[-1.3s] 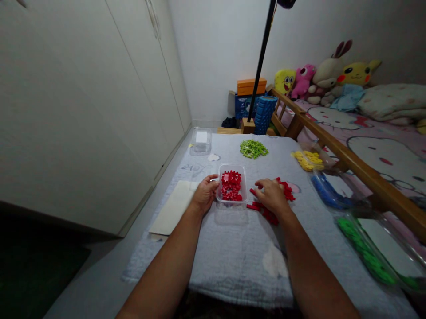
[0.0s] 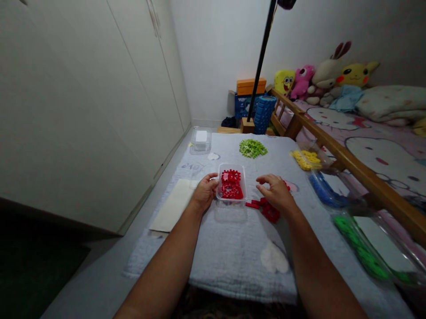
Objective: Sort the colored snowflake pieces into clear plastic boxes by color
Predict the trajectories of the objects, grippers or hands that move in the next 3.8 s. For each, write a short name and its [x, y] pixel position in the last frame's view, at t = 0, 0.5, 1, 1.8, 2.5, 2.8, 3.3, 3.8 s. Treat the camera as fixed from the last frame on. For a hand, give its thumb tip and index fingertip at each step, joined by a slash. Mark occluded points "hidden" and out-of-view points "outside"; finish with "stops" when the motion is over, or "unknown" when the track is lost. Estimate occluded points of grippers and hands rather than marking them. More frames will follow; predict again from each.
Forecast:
red stick piece: [252, 205] [250, 205] [250, 206] [247, 187] hidden hidden hidden hidden
small red connector piece: hidden hidden hidden hidden [261, 200] [261, 200] [260, 193] [237, 189]
right hand: [258, 186]/[255, 183] [256, 205]/[252, 203] [258, 207]/[251, 205] [252, 192]/[244, 182] [257, 182]/[255, 179] [269, 192]/[266, 189] [260, 194]/[257, 191] [239, 193]/[236, 189]

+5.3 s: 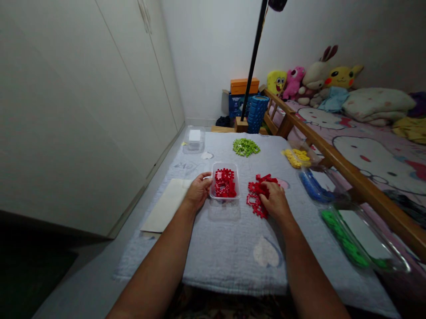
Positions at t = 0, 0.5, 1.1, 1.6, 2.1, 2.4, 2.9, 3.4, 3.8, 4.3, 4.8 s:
red toothed frame piece: hidden [262, 188] [261, 187] [240, 182] [223, 188] [223, 188] [223, 188] hidden hidden hidden hidden
red grid snowflake piece: hidden hidden hidden hidden hidden [251, 188] [251, 182] [221, 188] stops
right hand: [261, 193]/[258, 185] [263, 188]/[260, 185] [264, 185]/[263, 184] [244, 179]/[247, 180] [239, 179]/[236, 175] [257, 181]/[255, 179] [248, 185]/[250, 179] [223, 193]/[221, 187] [221, 197]/[219, 199] [255, 193]/[253, 187] [251, 200]/[250, 194]

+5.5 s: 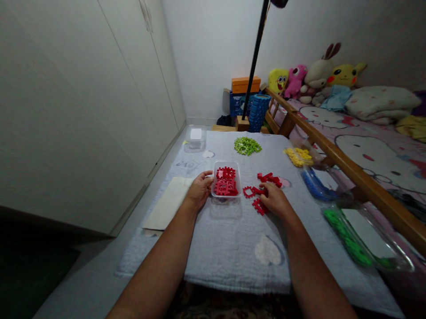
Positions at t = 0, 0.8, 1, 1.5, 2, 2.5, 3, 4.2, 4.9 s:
red stick piece: [258, 191] [258, 187] [258, 183] [236, 183] hidden hidden hidden hidden hidden
red stick piece: hidden hidden hidden hidden [262, 189] [246, 180] hidden hidden hidden
right hand: [262, 195]/[257, 187] [260, 190]/[257, 188] [256, 187]/[254, 183] [239, 181]/[240, 178] [258, 191]/[258, 189] [249, 186]/[247, 185] [255, 182]/[256, 184] [258, 194]/[257, 194] [237, 177]/[235, 175]

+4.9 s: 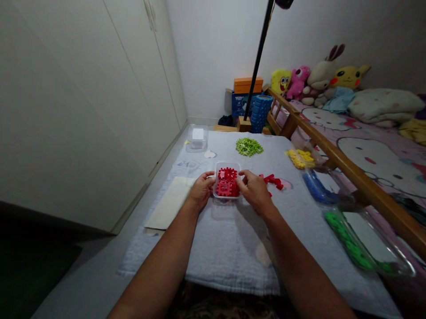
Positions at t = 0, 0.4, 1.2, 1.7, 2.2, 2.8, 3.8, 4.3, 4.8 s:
red toothed frame piece: [250, 193] [250, 193] [250, 193] [250, 193] [250, 192] [231, 176] hidden hidden hidden
red grid snowflake piece: [261, 208] [261, 208] [261, 208] [261, 208] [261, 208] [261, 208] [262, 207] [251, 184] [225, 173]
right hand: [238, 178]/[237, 176] [265, 182]/[263, 182] [241, 182]/[237, 179] [256, 185]/[253, 181] [251, 197]/[249, 191] [232, 179]/[235, 170] [265, 218]/[257, 205] [249, 193]/[246, 178] [224, 176]/[224, 166]

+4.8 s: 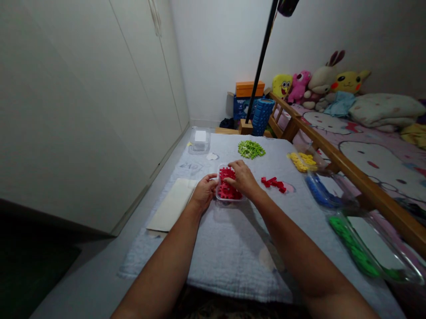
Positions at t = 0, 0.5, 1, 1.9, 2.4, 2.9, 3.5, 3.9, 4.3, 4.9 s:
short red connector piece: hidden hidden [271, 182] [241, 177] [239, 168] hidden hidden hidden hidden hidden
small red connector piece: hidden hidden hidden hidden hidden hidden [260, 181] [257, 181] [253, 174] hidden
right hand: [226, 178]/[227, 168] [274, 178]/[271, 174] [271, 185]/[267, 180] [242, 179]/[241, 180] [242, 172]/[240, 171] [251, 168]/[250, 170] [260, 182]/[259, 180] [258, 182]/[257, 182] [256, 176]/[252, 176] [260, 177]/[254, 173]

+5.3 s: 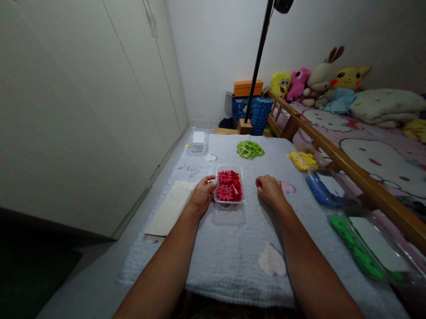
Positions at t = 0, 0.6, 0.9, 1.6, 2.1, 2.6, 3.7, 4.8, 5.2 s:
small red connector piece: hidden hidden hidden [266, 174] [238, 181] hidden hidden hidden hidden
left hand: [218, 184]/[215, 178] [218, 184]/[215, 177] [219, 184]/[215, 178] [220, 184]/[216, 178] [221, 185]/[217, 179] [221, 185]/[217, 179] [221, 185]/[217, 179] [217, 182]/[214, 178] [210, 184]/[207, 177]
right hand: [260, 186]/[256, 183] [235, 182]/[232, 178] [267, 177]/[266, 174] [263, 178]/[262, 177] [238, 183]/[235, 182] [272, 191]/[268, 183] [250, 188]/[246, 180] [248, 186]/[247, 183] [257, 185]/[258, 178]

